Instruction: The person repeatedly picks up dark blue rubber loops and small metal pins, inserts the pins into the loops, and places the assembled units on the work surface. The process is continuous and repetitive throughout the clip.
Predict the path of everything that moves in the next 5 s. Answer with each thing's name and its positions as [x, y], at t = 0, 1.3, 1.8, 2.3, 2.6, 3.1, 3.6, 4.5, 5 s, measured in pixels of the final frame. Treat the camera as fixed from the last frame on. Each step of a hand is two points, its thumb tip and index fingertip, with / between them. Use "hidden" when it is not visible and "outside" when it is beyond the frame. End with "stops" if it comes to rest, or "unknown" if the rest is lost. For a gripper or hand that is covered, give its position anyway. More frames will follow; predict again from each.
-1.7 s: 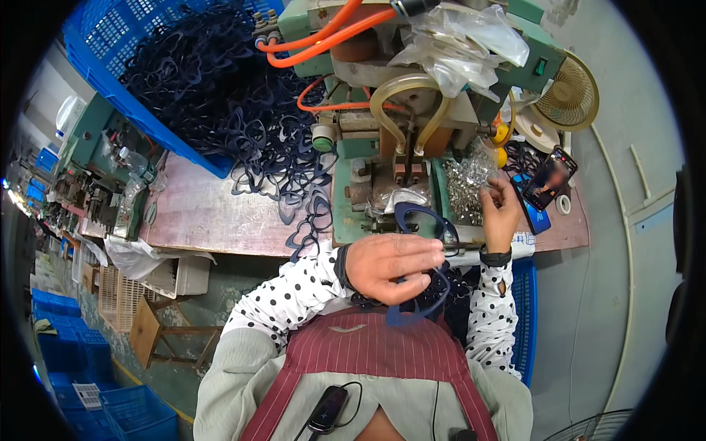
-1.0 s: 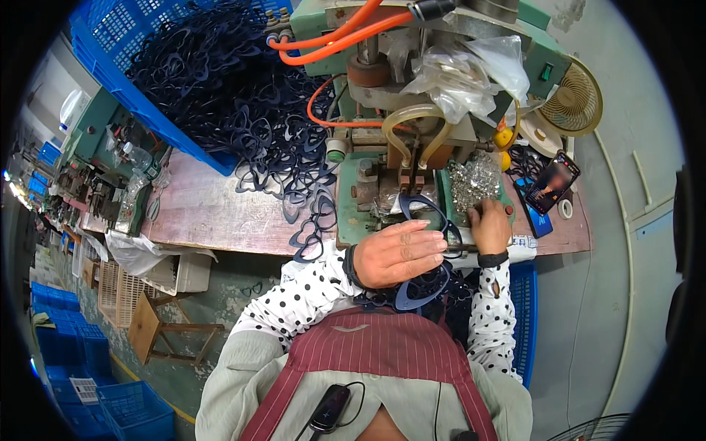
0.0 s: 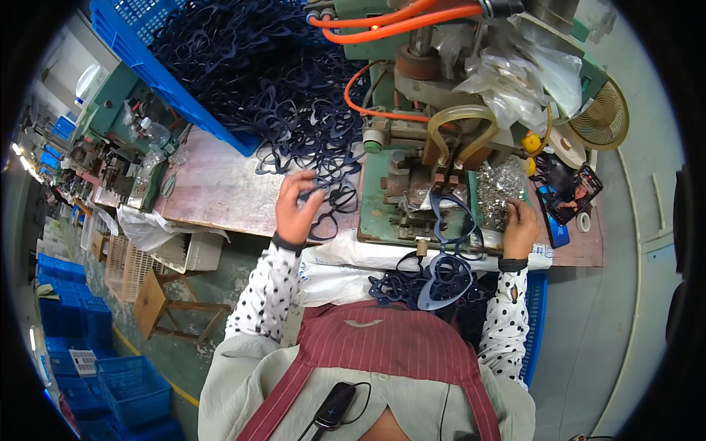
dark blue heart-shaped glasses frame: [312, 190] [364, 125] [455, 249] [452, 250] [452, 250] [452, 250] [452, 250] hidden hidden
dark blue heart-shaped glasses frame: [333, 213] [333, 213] [333, 213] [333, 213] [333, 213] [329, 199] [339, 174] [367, 134] [451, 250]
left hand: [320, 195]/[314, 190] [369, 147]/[376, 135] [439, 260]/[463, 247] [425, 271]/[446, 261] [310, 250]/[314, 235] [335, 183]/[327, 177] [337, 179]/[335, 177] [383, 153]/[384, 128] [444, 269]/[462, 252]
right hand: [509, 207]/[511, 203] [434, 186]/[468, 161] [509, 198]/[522, 187] [497, 205]/[505, 205] [500, 206]/[504, 205] [508, 202]/[508, 196] [459, 200]/[457, 191] [441, 187]/[470, 159] [508, 202]/[517, 193]

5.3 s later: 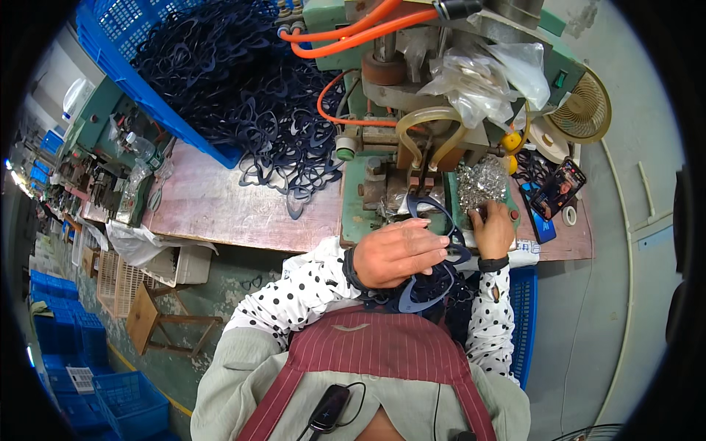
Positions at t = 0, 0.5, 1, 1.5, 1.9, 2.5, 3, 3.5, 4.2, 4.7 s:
dark blue heart-shaped glasses frame: hidden hidden hidden [314, 175] [344, 134] [434, 252] [433, 254] [434, 250] [434, 250] hidden
dark blue heart-shaped glasses frame: hidden hidden [344, 219] [344, 219] [344, 219] [344, 219] [344, 219] [348, 213] [381, 224] [418, 277]
left hand: [427, 270]/[443, 252] [258, 141]/[240, 147] [303, 176]/[308, 157] [312, 174]/[313, 163] [355, 145]/[358, 135] [424, 269]/[445, 255] [423, 275]/[445, 260] [349, 226]/[359, 220] [389, 234]/[405, 226] [420, 286]/[443, 278]
right hand: [477, 211]/[486, 204] [488, 206]/[489, 203] [492, 203]/[495, 200] [481, 195]/[484, 186] [424, 197]/[438, 173] [499, 194]/[510, 181] [484, 208]/[488, 205] [497, 204]/[498, 200] [459, 195]/[455, 184] [421, 191]/[445, 167]

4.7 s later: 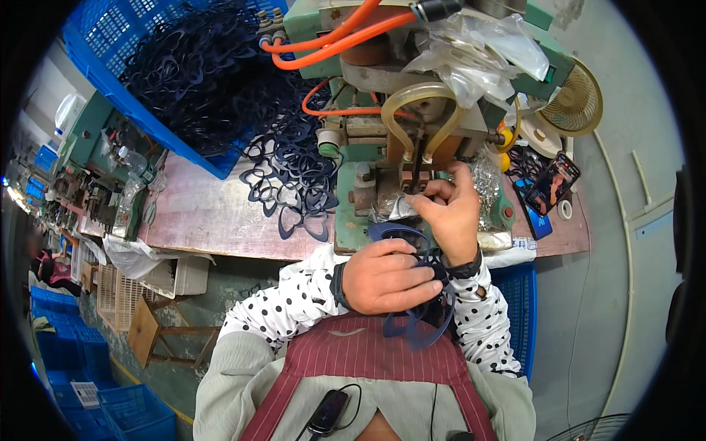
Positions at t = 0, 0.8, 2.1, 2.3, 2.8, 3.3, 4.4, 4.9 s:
dark blue heart-shaped glasses frame: [410, 282] [425, 257] [430, 272] hidden hidden hidden hidden hidden
dark blue heart-shaped glasses frame: hidden hidden [393, 226] [397, 231] [426, 259] [426, 257] [407, 260] hidden
dark blue heart-shaped glasses frame: hidden hidden hidden hidden hidden hidden [317, 222] [400, 234]
left hand: [413, 290]/[436, 282] [417, 270]/[442, 260] [411, 257]/[432, 246] [415, 265]/[437, 250] [414, 273]/[444, 262] [412, 273]/[441, 261] [322, 207]/[329, 194] [419, 272]/[430, 250]
right hand: [410, 195]/[433, 168] [475, 204]/[479, 201] [428, 208]/[438, 183] [421, 206]/[435, 180] [461, 184]/[475, 164] [472, 204]/[476, 202] [458, 195]/[458, 183] [417, 201]/[440, 175]

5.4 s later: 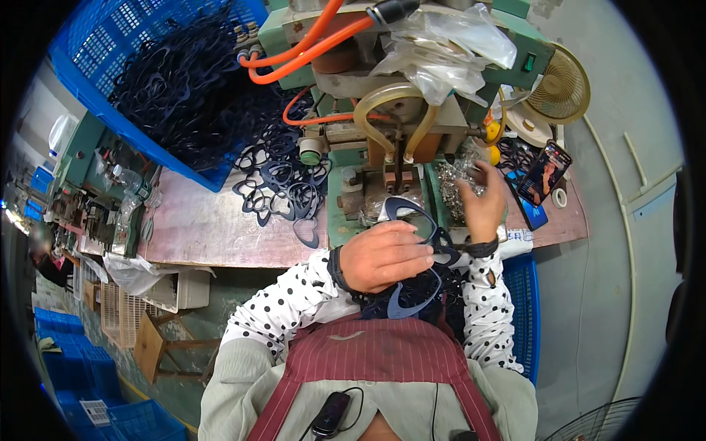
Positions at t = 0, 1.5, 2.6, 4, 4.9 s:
dark blue heart-shaped glasses frame: hidden [301, 219] [422, 256] [424, 252] hidden
dark blue heart-shaped glasses frame: hidden hidden hidden [286, 193] [396, 253]
left hand: [410, 271]/[428, 259] [305, 202]/[299, 190] [408, 270]/[439, 261] [304, 205]/[297, 184] [387, 259]/[405, 250]
right hand: [463, 181]/[479, 163] [451, 190]/[450, 178] [474, 190]/[484, 177] [472, 195]/[474, 189] [408, 193]/[429, 164]

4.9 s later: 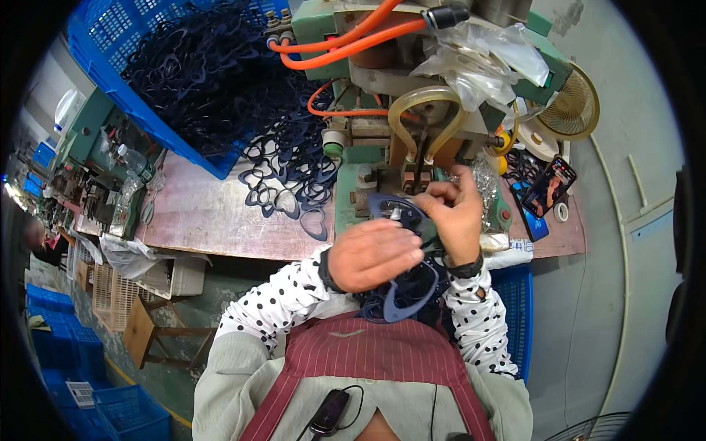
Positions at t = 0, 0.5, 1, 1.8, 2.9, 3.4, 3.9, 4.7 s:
dark blue heart-shaped glasses frame: [406, 254] [429, 257] [427, 254] [427, 254] hidden hidden hidden hidden
dark blue heart-shaped glasses frame: [314, 217] [314, 217] [324, 221] [340, 227] [363, 241] [348, 146] [344, 148] [343, 162]
left hand: [395, 259]/[416, 250] [418, 267]/[436, 256] [348, 233]/[352, 226] [349, 221]/[344, 214] [381, 246]/[389, 226] [353, 159]/[354, 147] [352, 163]/[350, 151] [347, 166]/[346, 152]
right hand: [420, 195]/[442, 168] [469, 214]/[478, 201] [480, 206]/[482, 203] [461, 197]/[460, 187] [426, 197]/[435, 176] [387, 182]/[381, 175] [474, 181]/[474, 175] [424, 202]/[427, 190]

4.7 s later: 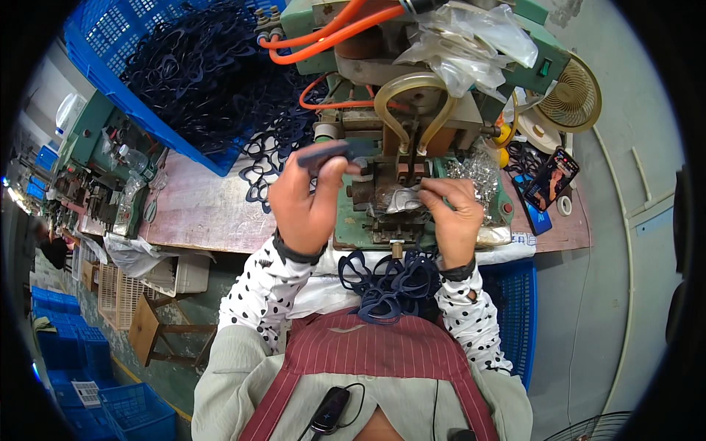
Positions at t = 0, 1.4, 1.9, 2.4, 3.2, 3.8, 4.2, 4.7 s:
dark blue heart-shaped glasses frame: [334, 154] [428, 249] [422, 249] [422, 249] [422, 249] hidden hidden hidden
dark blue heart-shaped glasses frame: hidden hidden hidden hidden [285, 175] [428, 251] stops
left hand: [339, 158]/[338, 145] [419, 263]/[437, 247] [399, 262]/[409, 240] [298, 139]/[304, 124] [291, 165]/[288, 164] [417, 267]/[434, 250] [418, 266]/[434, 247] [298, 177]/[303, 164]
right hand: [422, 195]/[424, 182] [488, 200]/[493, 189] [478, 198]/[480, 197] [493, 197]/[493, 192] [420, 200]/[430, 178] [472, 182]/[486, 164] [474, 209]/[481, 202] [483, 201]/[487, 199]

